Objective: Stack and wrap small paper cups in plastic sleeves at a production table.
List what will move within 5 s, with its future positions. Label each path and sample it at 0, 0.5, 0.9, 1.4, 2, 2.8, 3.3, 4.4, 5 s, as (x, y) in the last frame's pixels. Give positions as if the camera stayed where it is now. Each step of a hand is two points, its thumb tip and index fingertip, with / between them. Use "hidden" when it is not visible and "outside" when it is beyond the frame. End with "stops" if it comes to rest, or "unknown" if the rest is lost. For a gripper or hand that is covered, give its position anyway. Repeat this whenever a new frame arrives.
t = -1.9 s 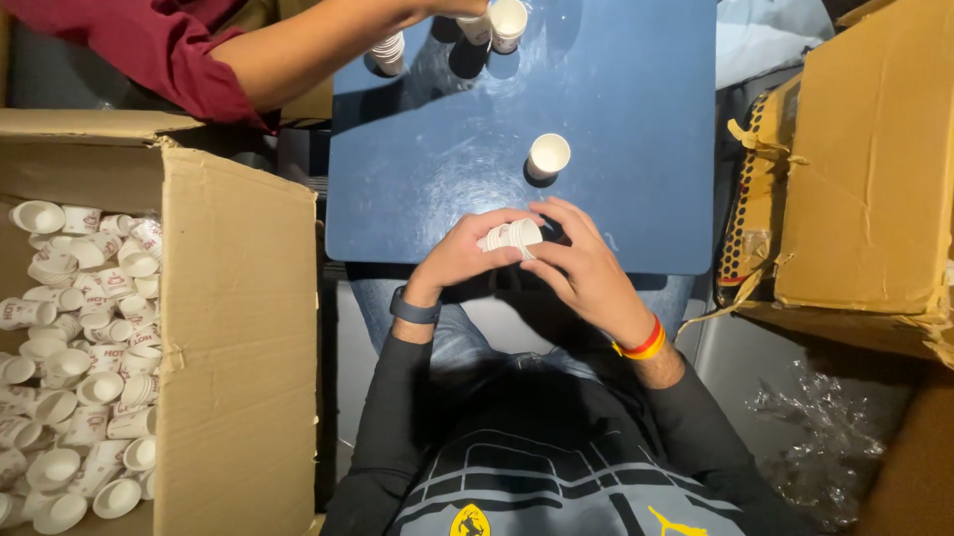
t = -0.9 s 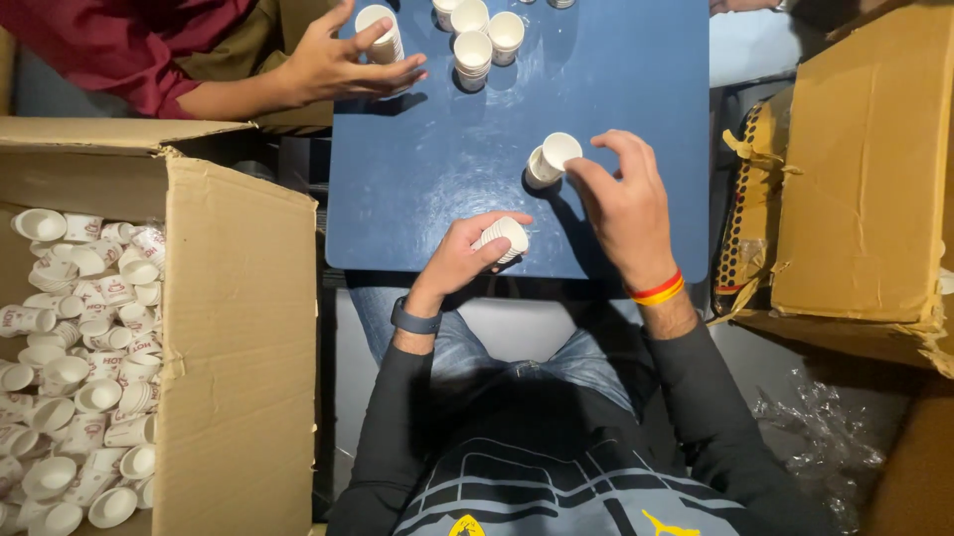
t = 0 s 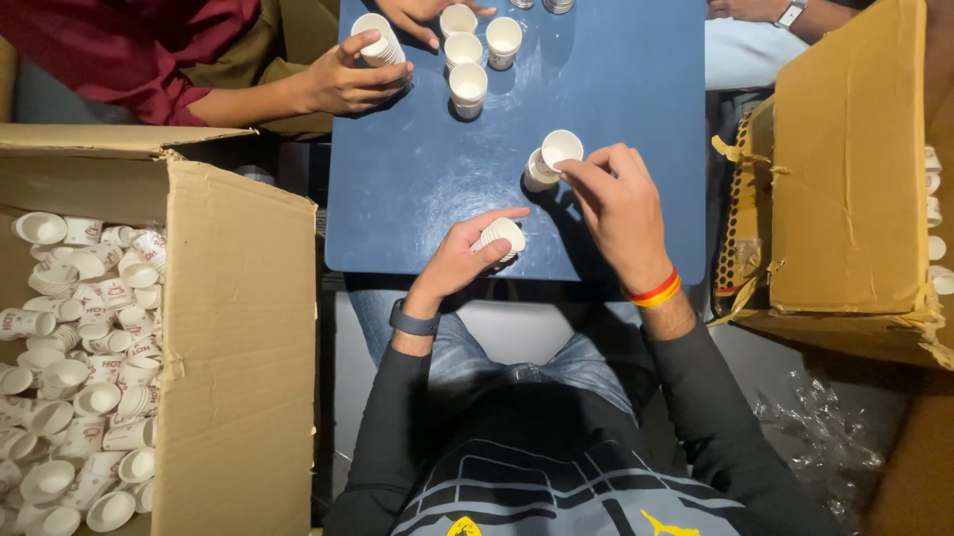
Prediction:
right hand: (565, 181)/(564, 164) (524, 256)/(519, 240) (575, 165)/(577, 150) (522, 245)/(518, 226) (554, 183)/(556, 162) (562, 169)/(563, 155) (517, 254)/(512, 241) (503, 260)/(500, 251) (561, 179)/(565, 157)

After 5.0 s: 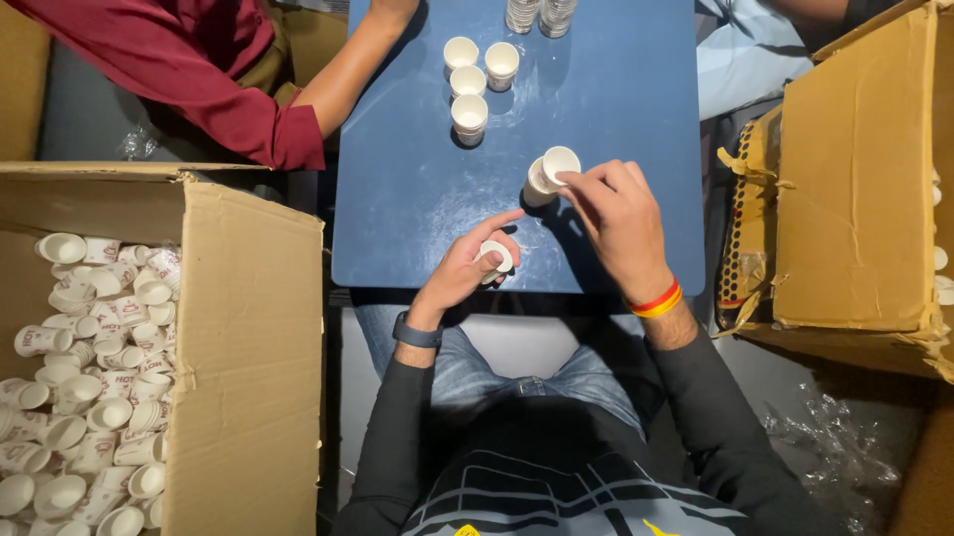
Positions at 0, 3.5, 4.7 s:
left hand: (498, 257)/(521, 214) (507, 249)/(510, 234) (509, 258)/(519, 221)

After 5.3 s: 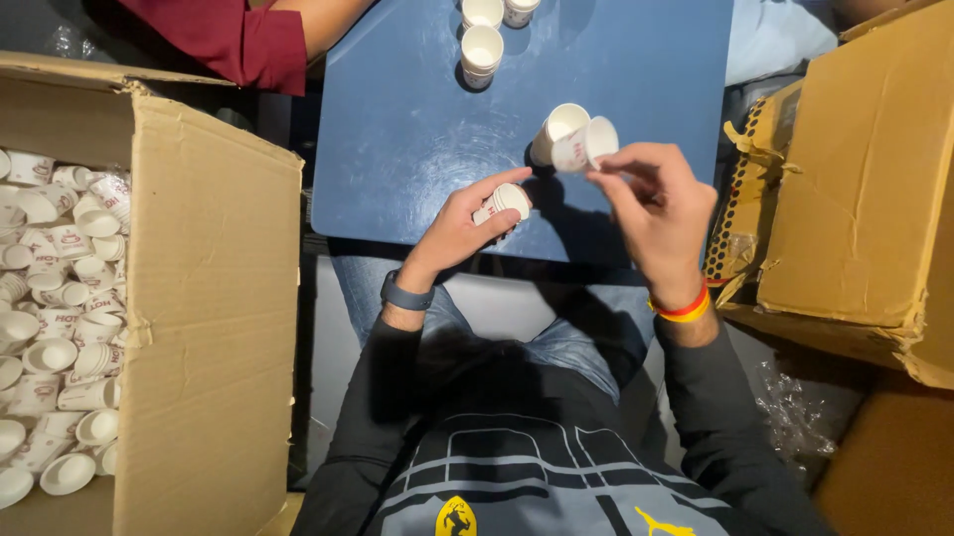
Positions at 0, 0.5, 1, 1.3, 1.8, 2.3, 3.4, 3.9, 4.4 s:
tall stack of white paper cups: (558, 134) (558, 134) (558, 134) (558, 134) (558, 134) (558, 134) (607, 102) (606, 101) (601, 125)
short stack of printed paper cups: (502, 207) (500, 205) (502, 207) (502, 204) (505, 202) (499, 181) hidden hidden hidden
small white paper cup: hidden hidden (563, 147) (569, 117) hidden hidden hidden hidden hidden
left hand: (518, 217)/(528, 172) (516, 220)/(508, 189) (512, 215)/(517, 184) (511, 210)/(520, 184) (504, 205)/(524, 177) (521, 211)/(510, 148) (635, 107)/(624, 60) (624, 118)/(612, 71) (614, 143)/(591, 86)
right hand: (591, 173)/(610, 159) (548, 194)/(571, 150) (579, 169)/(592, 148) (571, 143)/(578, 122) (532, 214)/(533, 182) (581, 150)/(585, 106) unknown

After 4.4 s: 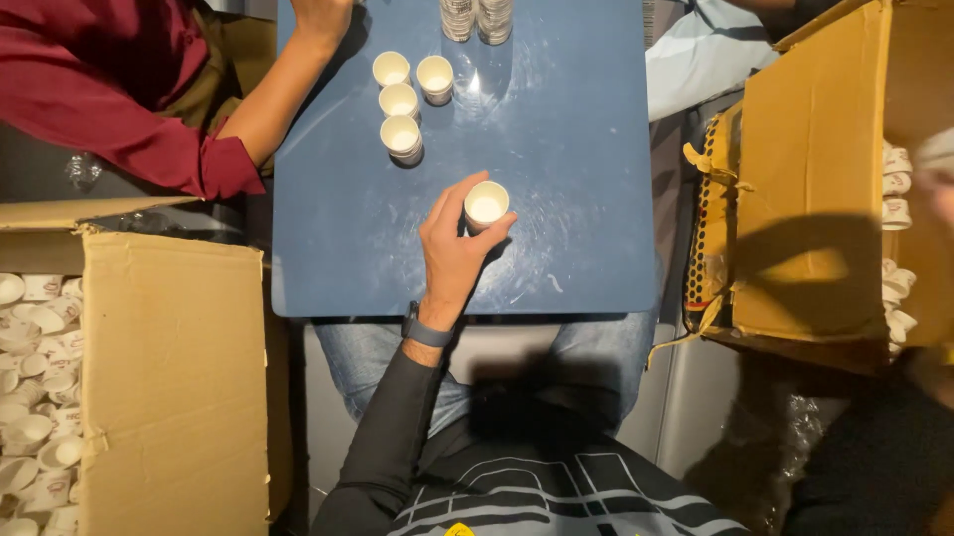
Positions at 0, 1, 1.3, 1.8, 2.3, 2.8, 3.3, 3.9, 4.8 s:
tall stack of white paper cups: (484, 208) (491, 239) stops
clear plastic sleeve: hidden hidden (764, 442) (796, 396) (494, 360) (514, 362) (531, 395) (514, 433) (462, 350)
left hand: (510, 217)/(478, 172) (498, 284)/(446, 215) (491, 296)/(472, 279) (539, 381)/(527, 374) (484, 376)/(466, 349) (499, 431)/(496, 414) outside outside (431, 339)/(432, 324)

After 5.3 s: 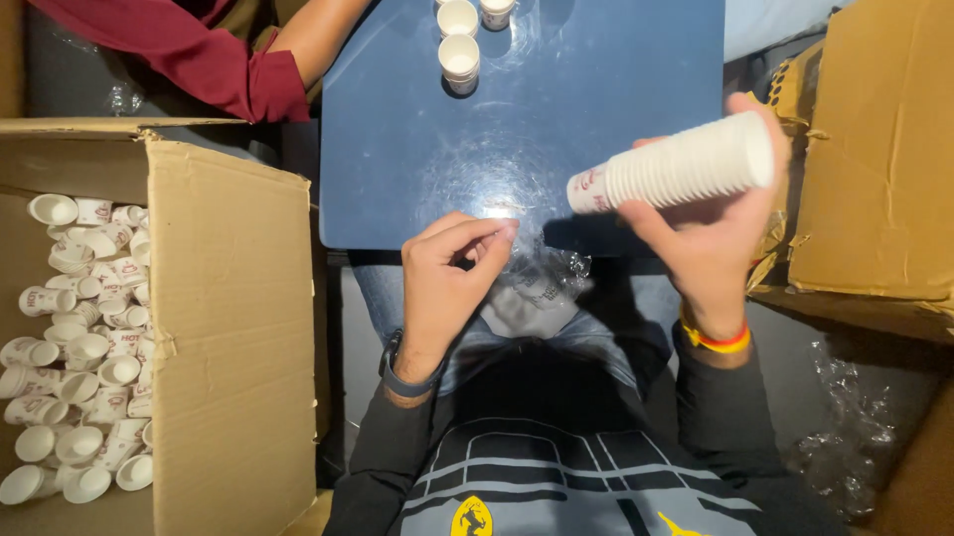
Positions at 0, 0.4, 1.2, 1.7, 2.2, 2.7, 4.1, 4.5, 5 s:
tall stack of white paper cups: (674, 167) (621, 243) (610, 224) (576, 232) (557, 230) (553, 242) (540, 235) (546, 213) (542, 232)
clear plastic sleeve: (537, 280) (534, 273) (521, 194) (534, 271) (520, 259) (520, 261) (536, 251) (522, 220) (541, 239)
left hand: (509, 236)/(509, 219) (524, 233)/(526, 215) (554, 289)/(556, 211) (567, 281)/(541, 210) (560, 268)/(535, 199) (555, 274)/(532, 204) (567, 276)/(545, 198) (566, 258)/(555, 174) (552, 221)/(545, 174)
right hand: (615, 208)/(723, 117) (571, 286)/(650, 179) (558, 264)/(608, 175) (552, 283)/(609, 189) (570, 255)/(580, 214) (555, 278)/(563, 238) (577, 233)/(570, 204) (589, 242)/(574, 215) (584, 257)/(555, 233)

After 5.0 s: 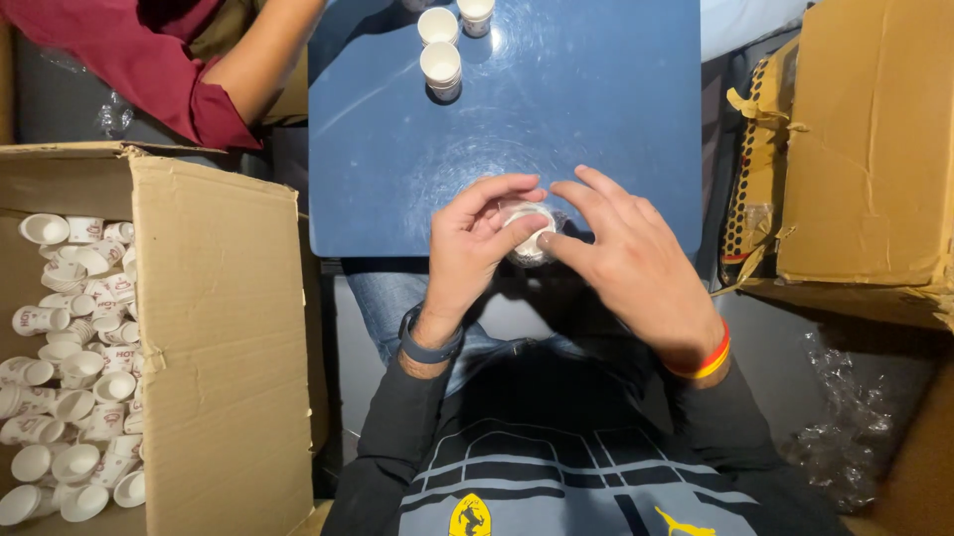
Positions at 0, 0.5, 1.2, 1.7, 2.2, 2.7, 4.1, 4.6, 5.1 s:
tall stack of white paper cups: (528, 235) (522, 240) (540, 238) (531, 220) (548, 273) (548, 229) (644, 87) (568, 220) (551, 183)
clear plastic sleeve: (528, 243) (522, 250) (538, 244) (535, 217) (548, 273) (550, 231) (642, 97) (568, 220) (551, 187)
left hand: (539, 224)/(530, 178) (526, 212)/(520, 182) (524, 271)/(503, 189) (543, 245)/(538, 228) (544, 270)/(541, 250) (562, 278)/(557, 249) (554, 247)/(503, 241) (539, 169)/(504, 145) (545, 210)/(538, 188)
right hand: (571, 259)/(541, 237) (554, 259)/(542, 232) (582, 239)/(592, 195) (560, 257)/(580, 148) (580, 281)/(577, 262) (593, 287)/(582, 261) (650, 240)/(660, 222) (616, 178)/(626, 154) (576, 202)/(573, 173)

